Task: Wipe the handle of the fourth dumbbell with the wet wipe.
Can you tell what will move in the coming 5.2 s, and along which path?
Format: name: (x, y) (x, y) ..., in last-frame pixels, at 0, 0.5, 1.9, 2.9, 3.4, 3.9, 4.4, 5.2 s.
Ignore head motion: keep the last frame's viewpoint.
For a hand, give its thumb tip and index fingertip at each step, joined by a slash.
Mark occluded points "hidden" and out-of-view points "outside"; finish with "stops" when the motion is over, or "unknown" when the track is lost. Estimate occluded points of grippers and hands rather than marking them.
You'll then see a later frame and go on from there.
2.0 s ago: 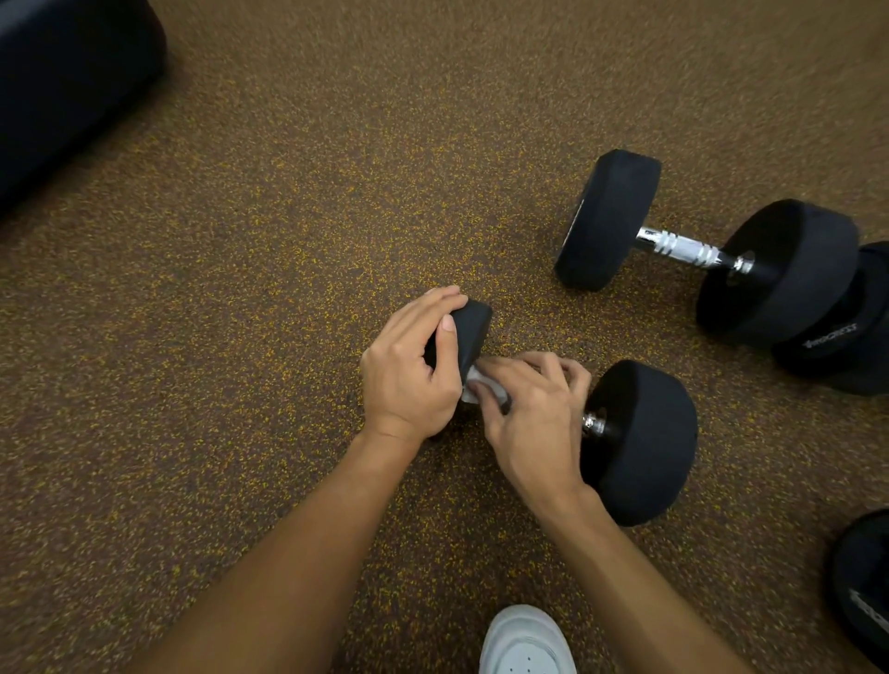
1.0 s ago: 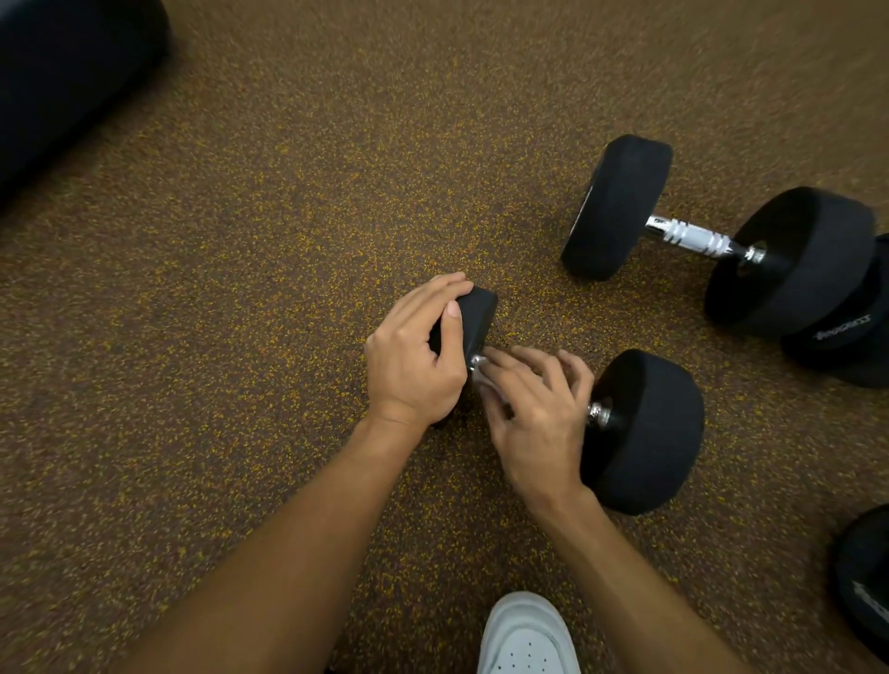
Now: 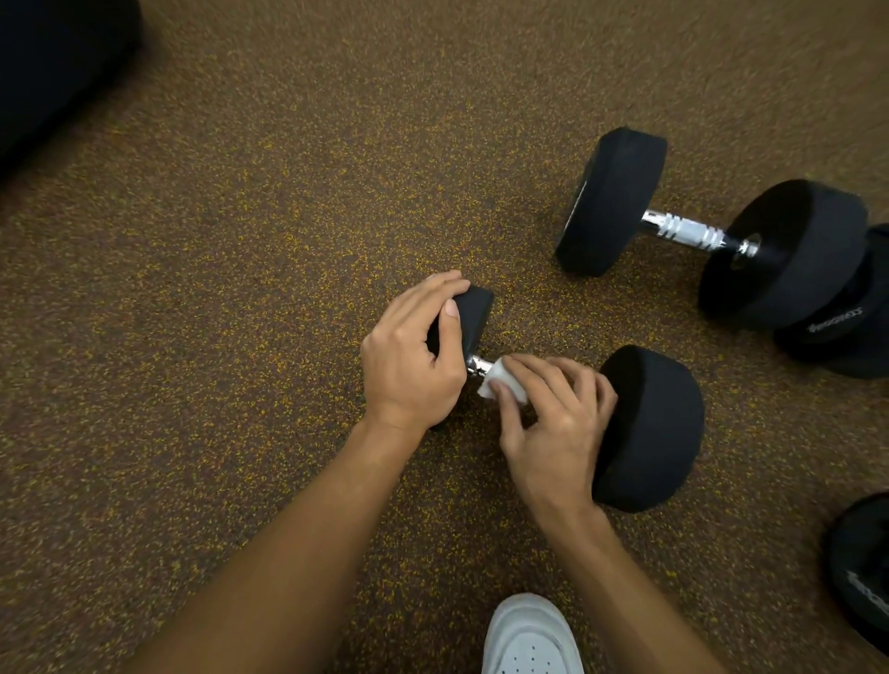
white wet wipe: (503, 382) (505, 376) (490, 373) (515, 379) (527, 382) (546, 395) (546, 395) (557, 396)
left hand: (442, 300)/(459, 281) (453, 293)/(469, 278) (451, 303)/(471, 288) (458, 288)/(481, 277) (455, 290)/(476, 277) (458, 289)/(476, 278) (507, 384)/(538, 358) (563, 380)/(572, 373)
right hand: (507, 382)/(512, 360) (504, 378)/(508, 351) (499, 376)/(496, 355) (513, 387)/(504, 352) (547, 396)/(540, 356) (579, 400)/(584, 360) (661, 355)/(658, 337) (665, 362)/(663, 344)

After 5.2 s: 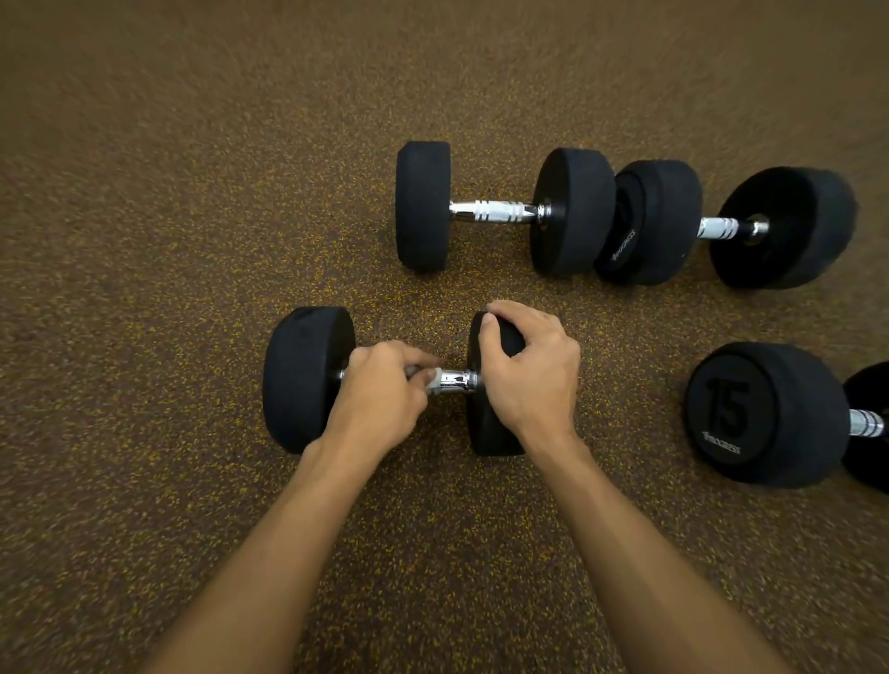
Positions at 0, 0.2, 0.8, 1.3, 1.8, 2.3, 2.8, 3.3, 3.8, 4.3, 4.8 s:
white wet wipe: (428, 379) (435, 372) (428, 385) (423, 378) (444, 376) (463, 369) (469, 381) (437, 379) (445, 378) (462, 373) hidden
left hand: (429, 364)/(436, 355) (430, 357)/(437, 357) (425, 398)/(422, 383) (421, 398)/(426, 377) (439, 394)/(440, 371) (462, 372)/(466, 355) (464, 380)/(470, 368) (433, 391)/(430, 377) (443, 391)/(440, 373) (464, 376)/(468, 361) (464, 358)/(462, 355)

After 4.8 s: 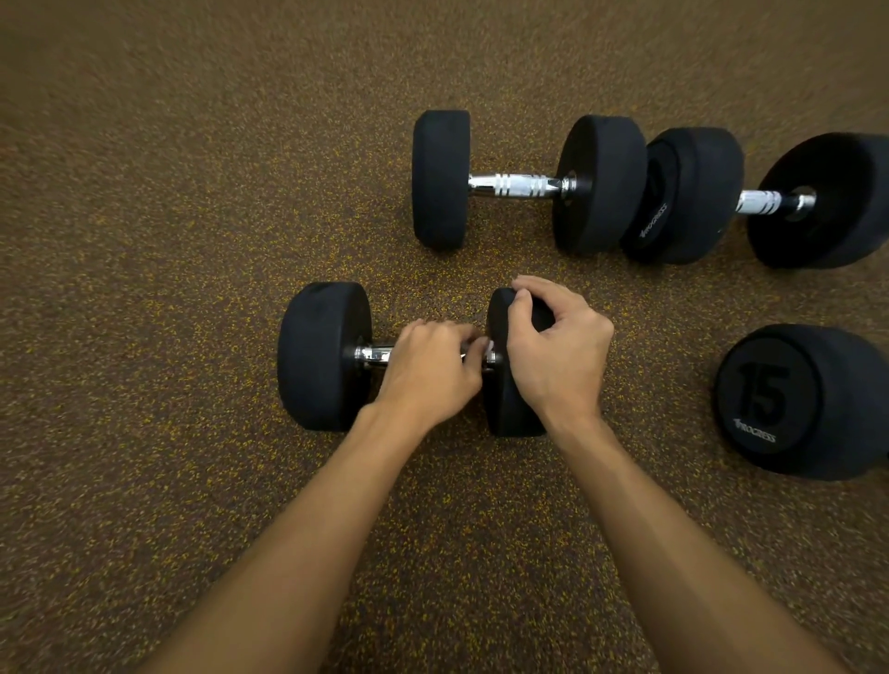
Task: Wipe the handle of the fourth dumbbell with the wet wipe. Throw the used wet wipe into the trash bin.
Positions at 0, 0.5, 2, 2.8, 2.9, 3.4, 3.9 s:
white wet wipe: hidden hidden (720, 339) outside outside hidden hidden
left hand: (482, 338)/(479, 335) (469, 334)/(464, 338) (717, 319)/(740, 311) outside outside outside outside
right hand: (529, 290)/(518, 277) (527, 294)/(518, 279) (769, 315)/(751, 281) outside outside outside outside

